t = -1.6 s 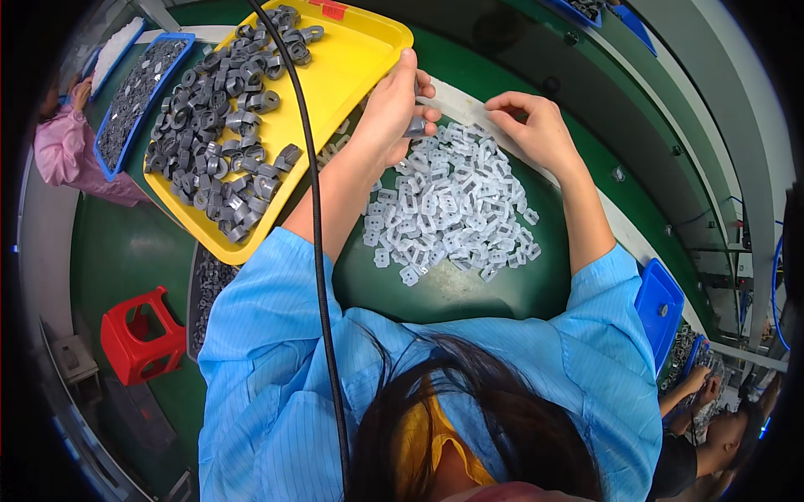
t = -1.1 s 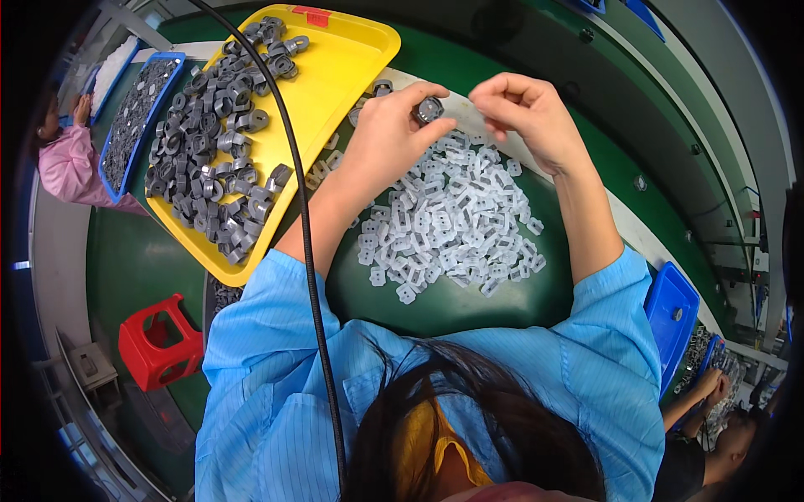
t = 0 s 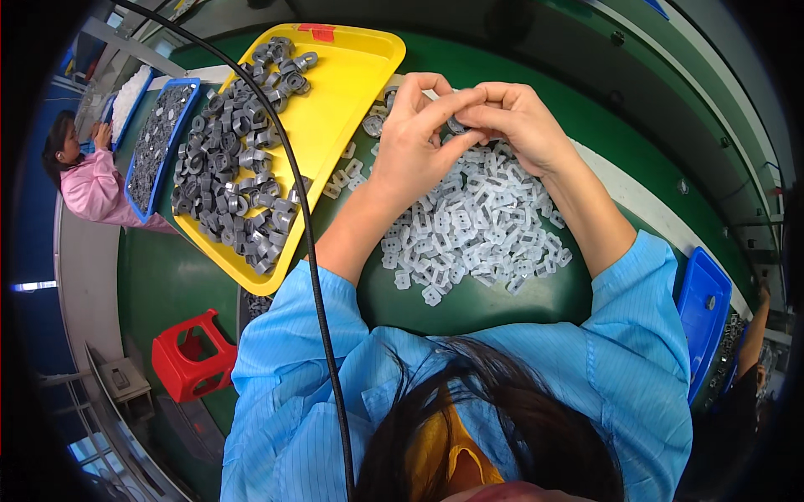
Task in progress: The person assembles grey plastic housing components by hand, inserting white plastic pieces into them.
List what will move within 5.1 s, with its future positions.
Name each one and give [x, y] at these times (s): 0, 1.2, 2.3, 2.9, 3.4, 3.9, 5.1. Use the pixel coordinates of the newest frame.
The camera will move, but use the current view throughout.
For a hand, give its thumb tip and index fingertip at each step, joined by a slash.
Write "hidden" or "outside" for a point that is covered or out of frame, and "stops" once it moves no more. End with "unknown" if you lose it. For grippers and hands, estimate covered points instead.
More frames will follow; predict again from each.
grey plastic housing: [459, 123] [500, 95] hidden hidden [633, 168] stops
grey plastic housing: hidden hidden [442, 124] [437, 110] [451, 109] [453, 110] [493, 132]
white plastic insert: hidden hidden hidden [479, 90] [462, 106] [455, 108] hidden
left hand: [469, 135]/[474, 97] [460, 136]/[461, 93] [447, 128]/[456, 101] [450, 115]/[439, 109] [458, 123]/[446, 91] [458, 127]/[452, 96] [493, 146]/[495, 109]
right hand: [459, 112]/[454, 111] [501, 95]/[499, 82] [508, 131]/[508, 125] [488, 92]/[482, 92] [470, 103]/[467, 104] [461, 108]/[462, 99] [497, 123]/[482, 111]

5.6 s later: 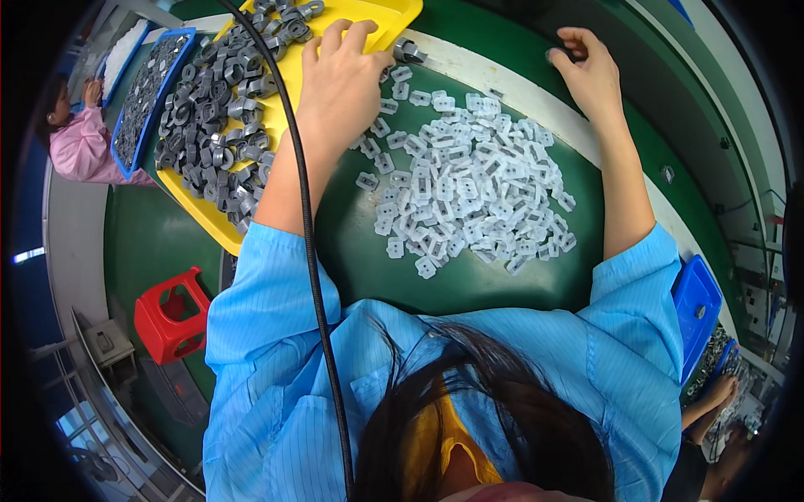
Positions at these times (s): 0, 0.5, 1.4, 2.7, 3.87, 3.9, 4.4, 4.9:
grey plastic housing: [557, 55] [707, 214] stops
grey plastic housing: [413, 73] [459, 72] [480, 84] [559, 61] [692, 187] stops
grey plastic housing: hidden hidden hidden hidden [463, 70] [467, 70] [470, 78] [480, 100]
white plastic insert: hidden hidden hidden hidden [465, 67] [469, 67] [474, 84] [480, 101]
left hand: [362, 78]/[386, 55] [469, 84]/[466, 58] [479, 100]/[489, 58] [424, 63]/[421, 46] [472, 92]/[465, 57] [473, 92]/[468, 58] [475, 96]/[475, 63] [471, 117]/[491, 84]
right hand: [553, 51]/[558, 36] [495, 95]/[485, 83] [480, 79]/[480, 70] [536, 59]/[539, 41] [475, 75]/[479, 74] [474, 73]/[479, 71] [478, 73]/[480, 69] [489, 103]/[483, 97]

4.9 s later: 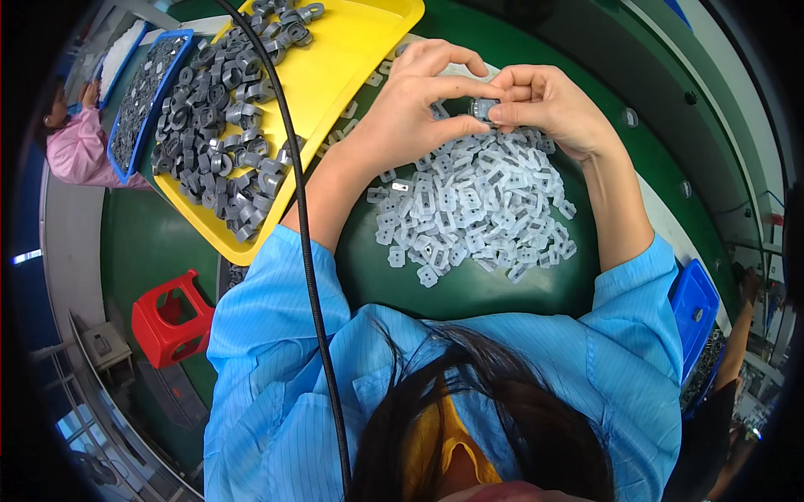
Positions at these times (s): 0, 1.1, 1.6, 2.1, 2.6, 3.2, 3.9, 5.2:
grey plastic housing: [485, 110] [561, 64] stops
grey plastic housing: hidden hidden [439, 60] [451, 79] [454, 73] [467, 81] [486, 84] hidden
white plastic insert: hidden hidden [466, 84] [464, 71] [454, 72] hidden hidden hidden
left hand: [474, 125]/[495, 92] [411, 54]/[417, 48] [445, 56]/[451, 42] [467, 95]/[442, 61] [471, 88]/[445, 63] [480, 96]/[467, 64] [490, 105]/[492, 64] [424, 52]/[424, 39]
right hand: [492, 112]/[486, 105] [464, 75]/[475, 73] [469, 84]/[466, 84] [469, 70]/[467, 67] [469, 76]/[472, 72] [470, 76]/[465, 72] [487, 78]/[471, 70] [455, 90]/[454, 76]

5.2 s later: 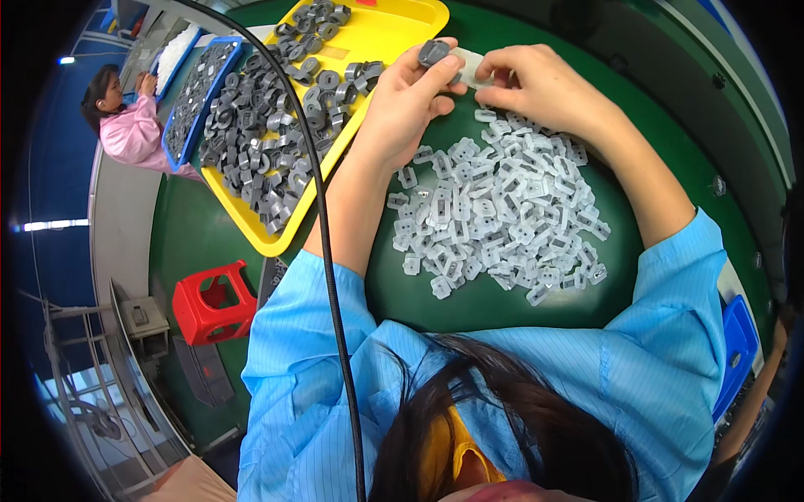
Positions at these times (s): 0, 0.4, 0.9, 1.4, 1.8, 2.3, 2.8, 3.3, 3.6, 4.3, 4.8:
grey plastic housing: [433, 53] [450, 70] [474, 72] [473, 83] [483, 83] [483, 80] [561, 47] [650, 108] [725, 197] stops
grey plastic housing: hidden hidden hidden hidden hidden [450, 90] [443, 73] [451, 67] [468, 74] [481, 83] [490, 84]
white plastic insert: hidden hidden hidden hidden hidden hidden [491, 101] [493, 70] [470, 71] hidden hidden
left hand: [451, 59]/[455, 47] [467, 84]/[461, 61] [466, 86]/[460, 48] [478, 93]/[469, 53] [486, 94]/[483, 50] [486, 99]/[486, 62] [439, 67]/[451, 53] [461, 82]/[452, 50] [476, 92]/[470, 53] [492, 99]/[483, 60] [501, 106]/[499, 69]
right hand: [488, 99]/[489, 85] [495, 121]/[482, 110] [477, 62]/[478, 62] [479, 75]/[486, 78] [481, 74]/[481, 76] [486, 79]/[484, 69] [551, 46]/[556, 37] [502, 74]/[506, 71] [479, 69]/[491, 69] [482, 74]/[476, 75] [500, 85]/[487, 72]

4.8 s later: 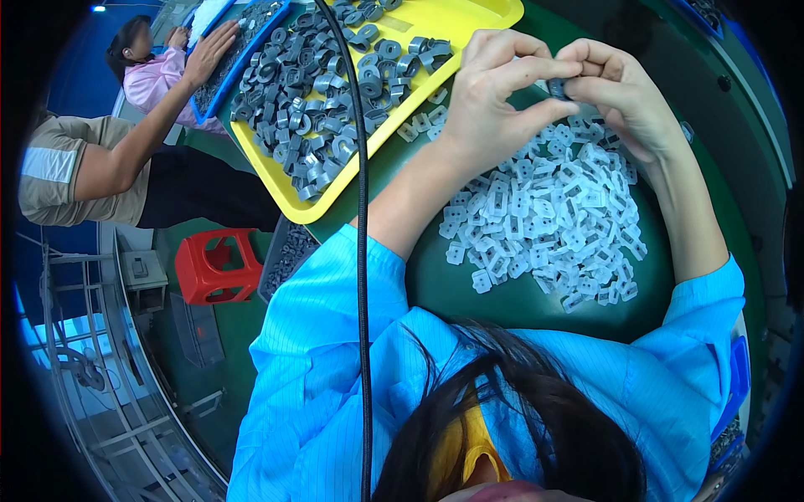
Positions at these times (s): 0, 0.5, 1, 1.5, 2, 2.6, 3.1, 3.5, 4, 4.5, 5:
grey plastic housing: [559, 87] [624, 61] hidden hidden hidden hidden hidden hidden hidden hidden hidden
grey plastic housing: hidden hidden hidden [539, 77] [567, 73] [577, 74] [585, 100] [580, 83] [623, 64] [663, 96] [663, 96]
grey plastic housing: hidden hidden hidden hidden hidden hidden hidden hidden [544, 118] [532, 102] [526, 83]
grey plastic housing: hidden hidden hidden hidden [512, 88] [509, 87] [516, 97] [526, 89] [564, 90] stops
grey plastic housing: hidden hidden hidden hidden hidden hidden hidden hidden [499, 126] [504, 101] [499, 93]
white plastic insert: hidden hidden hidden [549, 68] [548, 55] [537, 71] [550, 99] hidden hidden hidden hidden
left hand: [565, 110]/[572, 74] [464, 47]/[438, 31] [505, 36]/[506, 42] [547, 87]/[541, 79] [545, 100]/[532, 62] [543, 95]/[529, 58] [540, 116]/[554, 80] [554, 95]/[546, 59] [529, 85]/[528, 74] [535, 122]/[520, 90] [531, 102]/[514, 69]
right hand: [569, 90]/[557, 74] [622, 54]/[625, 41] [554, 127]/[560, 114] [562, 80]/[558, 73] [554, 62]/[556, 62] [542, 82]/[545, 74] [556, 104]/[552, 96] [563, 77]/[550, 64] [616, 60]/[620, 44] [579, 113]/[598, 113] [556, 120]/[560, 111]

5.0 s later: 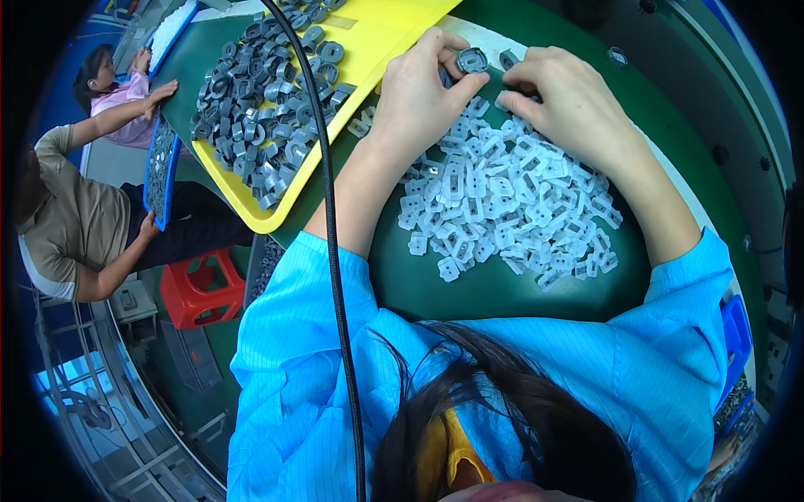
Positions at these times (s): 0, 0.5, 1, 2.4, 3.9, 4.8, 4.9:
grey plastic housing: [471, 61] [487, 59] [487, 60] [573, 29] [672, 108] stops
grey plastic housing: [509, 59] hidden hidden [503, 64] [492, 58] [504, 52] [523, 42]
grey plastic housing: [445, 75] hidden hidden hidden hidden [465, 75] [466, 74]
left hand: [480, 80]/[459, 49] [494, 78]/[470, 50] [490, 71]/[474, 48] [519, 78]/[503, 45] [508, 78]/[487, 45] [507, 80]/[508, 40] [508, 74]/[501, 27]
right hand: [508, 95]/[512, 85] [490, 63]/[498, 59] [490, 61]/[496, 56] [571, 29]/[577, 23] [500, 51]/[502, 38] [507, 49]/[498, 43] [523, 36]/[515, 31]

